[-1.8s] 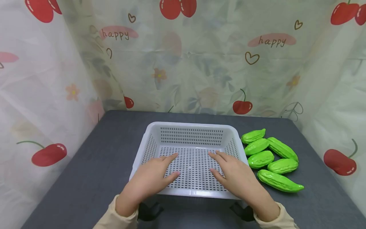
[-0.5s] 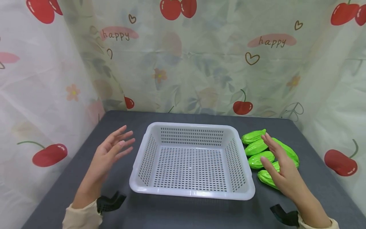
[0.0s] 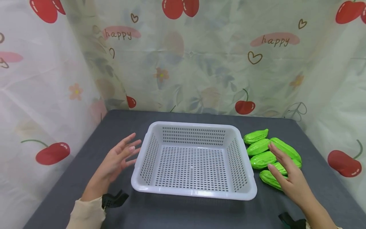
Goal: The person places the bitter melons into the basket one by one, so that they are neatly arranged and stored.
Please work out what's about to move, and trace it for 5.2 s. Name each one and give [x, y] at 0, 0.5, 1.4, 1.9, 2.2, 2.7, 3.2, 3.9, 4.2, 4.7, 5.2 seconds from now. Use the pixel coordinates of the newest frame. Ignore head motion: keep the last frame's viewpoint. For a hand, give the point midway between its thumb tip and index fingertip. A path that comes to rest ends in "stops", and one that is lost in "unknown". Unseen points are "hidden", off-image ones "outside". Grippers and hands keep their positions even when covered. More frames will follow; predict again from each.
green bitter melon: [274, 181] [274, 181] [274, 181] [279, 181] [280, 180] [279, 180] [279, 181] [279, 181] [279, 181] [280, 177] [273, 152]
left hand: [137, 139] [140, 143] [144, 147] stops
right hand: [265, 153] [270, 159] [270, 169] [272, 172] [272, 174] [272, 176] [272, 176] [271, 175] [271, 175] [273, 172] [270, 147]

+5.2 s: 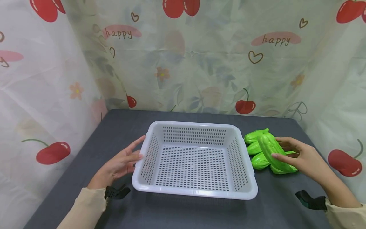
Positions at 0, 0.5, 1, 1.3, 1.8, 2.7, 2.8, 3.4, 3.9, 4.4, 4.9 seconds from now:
green bitter melon: [274, 152] [240, 133] [207, 133] [192, 137] [178, 146] [172, 152] [171, 153] [168, 154] [164, 156] stops
right hand: [270, 146] [239, 124] [208, 121] [194, 126] [179, 135] [173, 142] [172, 142] [169, 142] [168, 144] stops

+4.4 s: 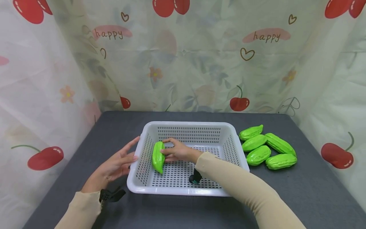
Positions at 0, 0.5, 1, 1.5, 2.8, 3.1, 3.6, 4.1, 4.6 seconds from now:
right hand: [163, 145] [162, 145] [162, 145] [162, 145] [162, 144] [162, 144] [162, 144] [165, 141] [176, 127]

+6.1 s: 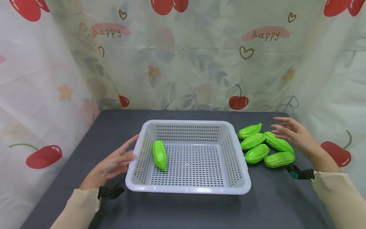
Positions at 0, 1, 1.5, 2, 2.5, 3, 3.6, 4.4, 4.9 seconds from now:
green bitter melon: [279, 160] [282, 163] [284, 169] [284, 170] [284, 170] [285, 160] [267, 131] [213, 116] [190, 128]
right hand: [270, 124] [275, 147] [274, 157] [275, 161] [275, 161] [277, 151] [264, 122] [215, 106] [191, 118]

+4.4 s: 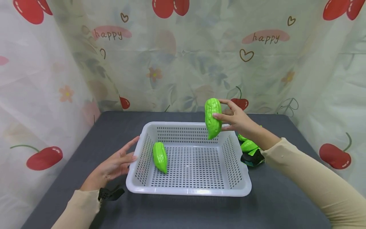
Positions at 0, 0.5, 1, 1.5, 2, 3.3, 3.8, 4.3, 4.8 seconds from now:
green bitter melon: [213, 118] [191, 129] [177, 140] [173, 150] [173, 153] [170, 156] stops
right hand: [215, 108] [192, 120] [177, 130] [172, 139] [173, 142] [170, 144] stops

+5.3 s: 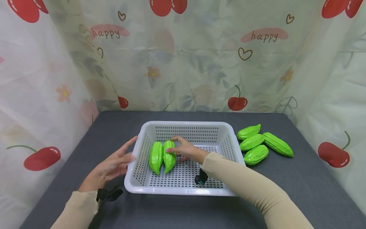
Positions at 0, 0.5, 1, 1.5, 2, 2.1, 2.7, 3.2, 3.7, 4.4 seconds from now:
right hand: [169, 143] [170, 142] [183, 135] [226, 117] [259, 119] [260, 122] [261, 137] [263, 141] [261, 145] [258, 147]

